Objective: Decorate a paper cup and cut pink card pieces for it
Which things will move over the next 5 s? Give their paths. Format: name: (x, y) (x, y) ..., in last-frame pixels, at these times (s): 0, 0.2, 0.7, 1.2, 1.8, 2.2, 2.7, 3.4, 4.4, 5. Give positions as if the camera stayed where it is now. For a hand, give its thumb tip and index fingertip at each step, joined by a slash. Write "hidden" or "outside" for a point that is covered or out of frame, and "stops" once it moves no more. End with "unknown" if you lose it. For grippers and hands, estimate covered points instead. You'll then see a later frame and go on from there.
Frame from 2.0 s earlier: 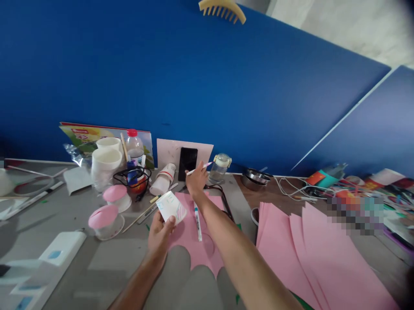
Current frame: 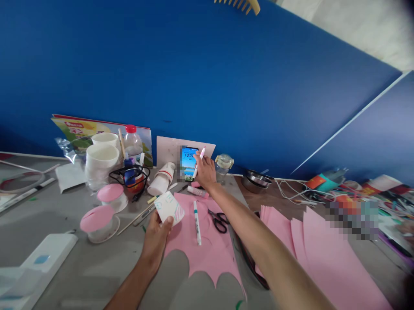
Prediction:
white marker with pink tip: (199, 163) (195, 173) (198, 166) (199, 176) (192, 176) (192, 185) (188, 175) (191, 186) (197, 181) (213, 195)
right hand: (198, 168)/(194, 156) (196, 178)/(189, 168) (199, 170)/(193, 160) (200, 179)/(193, 170) (193, 179)/(185, 171) (192, 186)/(185, 179) (190, 180)/(182, 170) (190, 185)/(184, 178) (194, 185)/(190, 176) (208, 194)/(204, 184)

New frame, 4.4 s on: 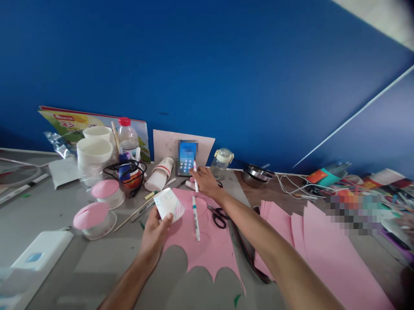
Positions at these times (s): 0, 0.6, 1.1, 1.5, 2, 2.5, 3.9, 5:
white paper cup with marker drawings: (168, 205) (169, 204) (184, 214) (187, 213) (188, 213) hidden (191, 217) (190, 217)
white marker with pink tip: (195, 177) (212, 191) (233, 239) (233, 248) (230, 249) (230, 248) (236, 256) (236, 246)
left hand: (173, 211)/(170, 201) (172, 210)/(170, 202) (181, 222)/(184, 220) (186, 222)/(189, 221) (186, 222)/(190, 218) unknown
right hand: (192, 180)/(189, 171) (206, 190)/(202, 179) (223, 232)/(220, 218) (222, 245)/(219, 227) (219, 248)/(218, 227) (219, 247)/(218, 226) (225, 257)/(216, 239) (225, 242)/(218, 233)

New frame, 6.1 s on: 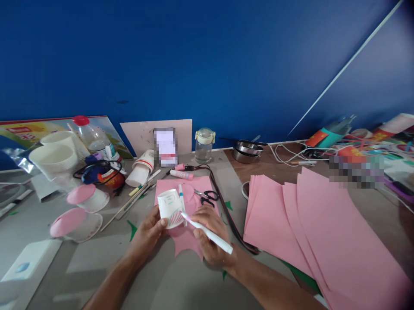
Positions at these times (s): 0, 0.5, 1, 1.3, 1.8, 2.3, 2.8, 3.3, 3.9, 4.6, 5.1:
white marker with pink tip: (207, 232) (209, 228) (202, 239) (204, 237) (202, 241) (209, 229) (206, 232) (209, 226) (203, 239) (208, 230) (200, 242)
left hand: (167, 217)/(173, 205) (167, 217)/(174, 204) (167, 216)/(172, 214) (168, 216)/(173, 213) (169, 217)/(173, 216) (168, 216)/(173, 209) (169, 216)/(173, 212) (168, 216)/(173, 212) (168, 218)/(173, 208) (166, 218)/(172, 207) (168, 218)/(172, 204)
right hand: (197, 232)/(188, 223) (199, 226)/(190, 219) (192, 241)/(183, 229) (192, 239)/(184, 228) (191, 241)/(182, 231) (198, 227)/(190, 220) (195, 231)/(187, 221) (198, 222)/(192, 218) (192, 238)/(183, 229) (198, 227)/(191, 222) (189, 243)/(181, 231)

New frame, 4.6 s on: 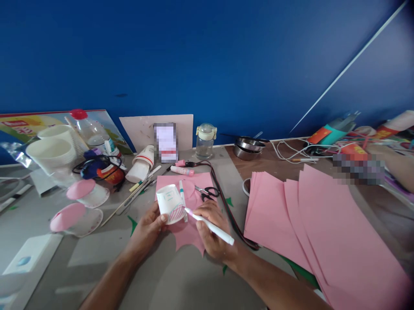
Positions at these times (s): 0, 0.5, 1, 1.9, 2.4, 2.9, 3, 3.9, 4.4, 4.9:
white marker with pink tip: (210, 226) (201, 237) (205, 233) (201, 239) (204, 236) (210, 227) (211, 226) (211, 219) stops
left hand: (167, 213)/(172, 203) (169, 214)/(173, 200) (168, 213)/(173, 199) (170, 213)/(174, 199) (168, 213)/(173, 200) (166, 211)/(173, 200) (166, 212)/(173, 200) (163, 212)/(170, 213) stops
right hand: (199, 223)/(192, 218) (190, 238)/(182, 227) (194, 231)/(186, 223) (189, 240)/(180, 229) (192, 233)/(184, 225) (199, 222)/(192, 220) (201, 222)/(194, 218) (203, 218)/(193, 211) (203, 220)/(192, 217) (203, 221)/(192, 219)

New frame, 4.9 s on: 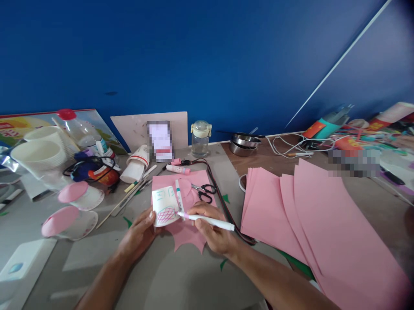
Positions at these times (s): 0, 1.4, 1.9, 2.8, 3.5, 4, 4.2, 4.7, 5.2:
white paper cup with marker drawings: (165, 206) (150, 196) (166, 231) (141, 197) (141, 197) (143, 200) (151, 207) (162, 224) (165, 225)
white marker with pink tip: (206, 220) (197, 205) (191, 211) (181, 262) (177, 259) (187, 231) (184, 230) (202, 211) (200, 216)
small white marker cap: hidden (148, 220) (149, 220) (150, 219) (150, 219) (156, 220) (164, 225) (190, 209) (184, 213)
left hand: (157, 212)/(163, 216) (140, 205)/(151, 202) (150, 235)/(168, 219) (130, 199)/(151, 198) (133, 199)/(153, 199) (131, 202)/(153, 197) (137, 208)/(162, 198) (145, 224)/(171, 206) (150, 225)/(171, 216)
right hand: (197, 220)/(187, 218) (199, 213)/(188, 193) (195, 216)/(184, 192) (163, 303)/(157, 253) (162, 285)/(156, 251) (175, 235)/(170, 217) (170, 235)/(168, 214) (189, 215)/(192, 198) (188, 215)/(189, 201)

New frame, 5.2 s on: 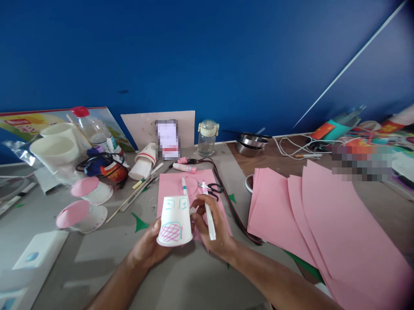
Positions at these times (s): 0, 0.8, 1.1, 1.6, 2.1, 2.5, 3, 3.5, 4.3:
white paper cup with marker drawings: (175, 221) (170, 211) (172, 206) (172, 205) (172, 205) (171, 205) (174, 206) stops
white marker with pink tip: (209, 214) (223, 205) (219, 215) stops
left hand: (161, 220)/(180, 213) (154, 213)/(170, 204) (162, 212)/(173, 195) (165, 211)/(175, 195) (165, 211)/(175, 193) (164, 210)/(173, 193) (168, 210)/(177, 192) stops
right hand: (197, 212)/(198, 199) (221, 202)/(209, 202) (212, 212)/(202, 213) (210, 213)/(200, 217) (209, 211)/(200, 215) stops

